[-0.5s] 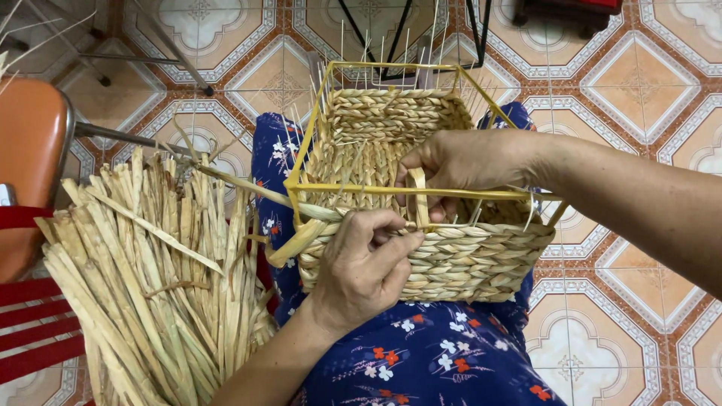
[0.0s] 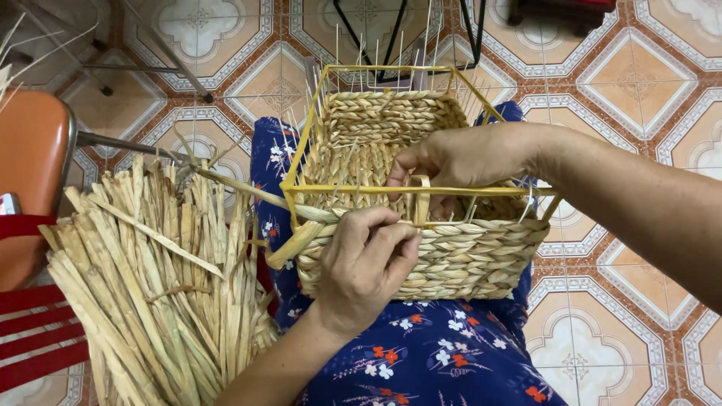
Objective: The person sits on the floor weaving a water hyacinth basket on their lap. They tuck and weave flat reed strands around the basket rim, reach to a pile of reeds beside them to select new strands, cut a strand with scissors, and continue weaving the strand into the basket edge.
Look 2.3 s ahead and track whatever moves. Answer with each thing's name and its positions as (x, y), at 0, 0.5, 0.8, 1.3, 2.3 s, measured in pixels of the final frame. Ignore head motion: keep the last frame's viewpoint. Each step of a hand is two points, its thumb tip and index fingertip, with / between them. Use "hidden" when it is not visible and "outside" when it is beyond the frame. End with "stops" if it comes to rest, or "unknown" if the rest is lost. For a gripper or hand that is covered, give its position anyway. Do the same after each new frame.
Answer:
flat reed weaving strand: (422, 201) (416, 225) (443, 245) (496, 217) (444, 195)
left hand: (416, 240)/(406, 231) (394, 229)/(414, 201) (388, 228)/(417, 200) (391, 229)/(424, 211) (430, 216)/(419, 216)
right hand: (423, 215)/(396, 205) (439, 270)/(425, 230) (446, 257)/(452, 244) (535, 217)/(543, 215) (440, 178)/(444, 175)

